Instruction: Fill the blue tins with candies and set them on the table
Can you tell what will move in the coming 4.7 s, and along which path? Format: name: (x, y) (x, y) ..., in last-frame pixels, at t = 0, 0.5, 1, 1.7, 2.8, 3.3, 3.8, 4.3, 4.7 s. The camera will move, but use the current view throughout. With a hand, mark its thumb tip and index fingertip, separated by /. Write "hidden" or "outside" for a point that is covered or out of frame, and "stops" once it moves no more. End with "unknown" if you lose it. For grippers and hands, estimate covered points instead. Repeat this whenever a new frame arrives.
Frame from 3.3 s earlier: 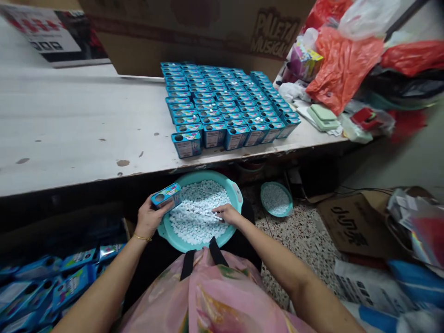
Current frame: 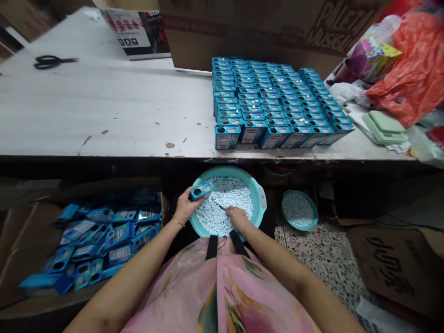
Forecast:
metal scoop: (221, 206) (226, 218) (224, 201) (232, 202) (223, 207) (227, 222) (230, 213) (233, 201) (228, 200)
blue tin: (201, 191) (201, 191) (211, 197) (209, 199) (193, 127) stops
blue tin: hidden hidden hidden hidden hidden hidden (130, 221) (206, 194) (214, 193)
left hand: (205, 199)/(199, 189) (205, 198)/(200, 189) (210, 202)/(212, 192) (210, 204)/(213, 194) (127, 207)/(123, 208) (164, 246)/(156, 241) (122, 226)/(125, 223) (197, 193)/(198, 193) (206, 195)/(207, 195)
right hand: (232, 214)/(227, 213) (240, 218)/(232, 212) (240, 205)/(234, 209) (248, 207)/(241, 211) (236, 214)/(231, 210) (231, 222)/(225, 224) unknown

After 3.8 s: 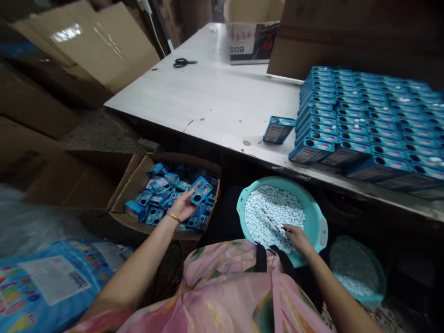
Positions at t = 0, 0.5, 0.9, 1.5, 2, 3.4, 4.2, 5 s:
metal scoop: (285, 224) (301, 215) (295, 211) (278, 214) (273, 227) (303, 213) (273, 226) (290, 207)
blue tin: (200, 191) (269, 195) (274, 197) (267, 195) (267, 194) (270, 198) (271, 195) (268, 194)
left hand: (195, 192)/(196, 190) (261, 191)/(261, 192) (266, 196)/(266, 196) (261, 193)/(257, 191) (261, 192)/(259, 190) (264, 198)/(264, 200) (263, 194)/(262, 196) (262, 195)/(262, 196)

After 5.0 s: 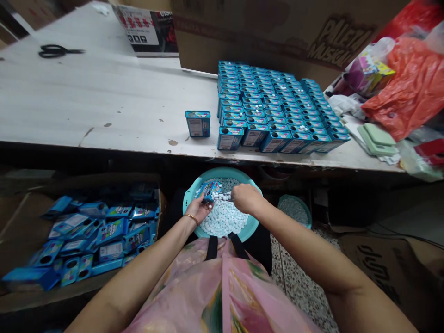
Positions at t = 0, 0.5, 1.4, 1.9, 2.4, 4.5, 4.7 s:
metal scoop: (225, 196) (225, 187) (226, 216) (233, 201) (229, 198) hidden (232, 212)
blue tin: (198, 124) (198, 124) (198, 124) (198, 124) (198, 124) (198, 115) (200, 112)
blue tin: (210, 191) (214, 185) (209, 190) (212, 189) (214, 193) (200, 127) (201, 124)
left hand: (205, 194)/(205, 194) (208, 187)/(209, 187) (204, 191)/(201, 192) (209, 191)/(206, 190) (210, 195)/(210, 195) (189, 111)/(182, 113) unknown
right hand: (236, 198)/(235, 198) (235, 185)/(233, 188) (234, 218)/(228, 216) (250, 207)/(241, 206) (242, 198)/(239, 200) unknown

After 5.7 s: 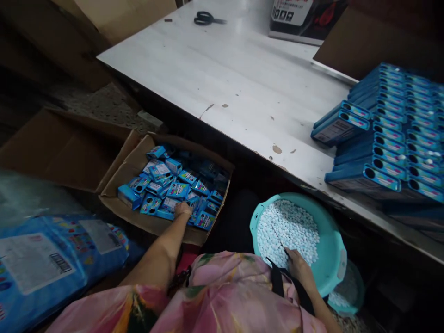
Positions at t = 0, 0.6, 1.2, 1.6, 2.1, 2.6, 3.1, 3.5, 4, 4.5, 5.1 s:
metal scoop: (280, 240) (302, 236) (315, 244) (329, 251) (331, 254) (311, 241) (282, 248) (332, 258) (332, 252) (286, 231) (313, 256)
blue tin: hidden (244, 238) (269, 221) (293, 225) (297, 227) (293, 221) (291, 215) (297, 223) (296, 226) (287, 219) (293, 214)
left hand: (195, 207)/(188, 203) (247, 244)/(255, 223) (267, 230)/(264, 211) (290, 231)/(292, 215) (293, 234)/(301, 224) (290, 227)/(291, 213) (290, 224)/(286, 208) (294, 229)/(294, 215) (291, 230)/(297, 220) (288, 228)/(284, 213) (293, 224)/(288, 208)
right hand: (294, 260)/(284, 249) (314, 256)/(306, 251) unknown

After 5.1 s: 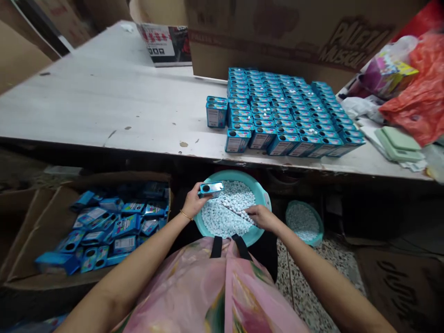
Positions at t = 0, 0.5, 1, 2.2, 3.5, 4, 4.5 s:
metal scoop: (237, 211) (231, 201) (245, 197) (229, 201) (231, 206) (231, 206) (232, 216)
blue tin: (211, 189) (223, 197) (215, 194) (222, 199) (199, 153) (216, 121) (216, 121)
left hand: (212, 196)/(207, 186) (219, 202)/(221, 193) (213, 200)/(211, 189) (219, 205)/(220, 195) (201, 159)/(194, 148) (158, 141)/(146, 132) (168, 230)/(165, 232)
right hand: (250, 217)/(241, 217) (244, 203)/(241, 209) (254, 206)/(248, 205) (245, 204)/(241, 204) (245, 213)/(237, 211) (243, 218)/(238, 213) (238, 222)/(239, 221)

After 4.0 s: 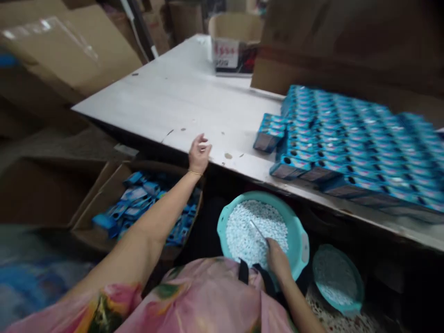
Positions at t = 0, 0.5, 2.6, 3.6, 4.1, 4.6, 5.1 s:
metal scoop: (259, 231) (257, 243) (285, 233) (284, 230) (251, 246) (256, 247) (265, 234)
blue tin: hidden hidden (251, 217) (253, 223) (245, 213) (243, 212) (255, 221)
left hand: (209, 148)/(201, 137) (190, 230)/(187, 231) (251, 224)/(250, 211) (252, 230)/(254, 217) (247, 219)/(242, 206) (246, 219)/(242, 206) (247, 227)/(255, 216)
right hand: (271, 252)/(265, 242) (264, 254)/(264, 252) (300, 253)/(288, 244) (299, 242)/(290, 235) (262, 253)/(256, 249) (267, 257)/(260, 248) (282, 243)/(274, 243)

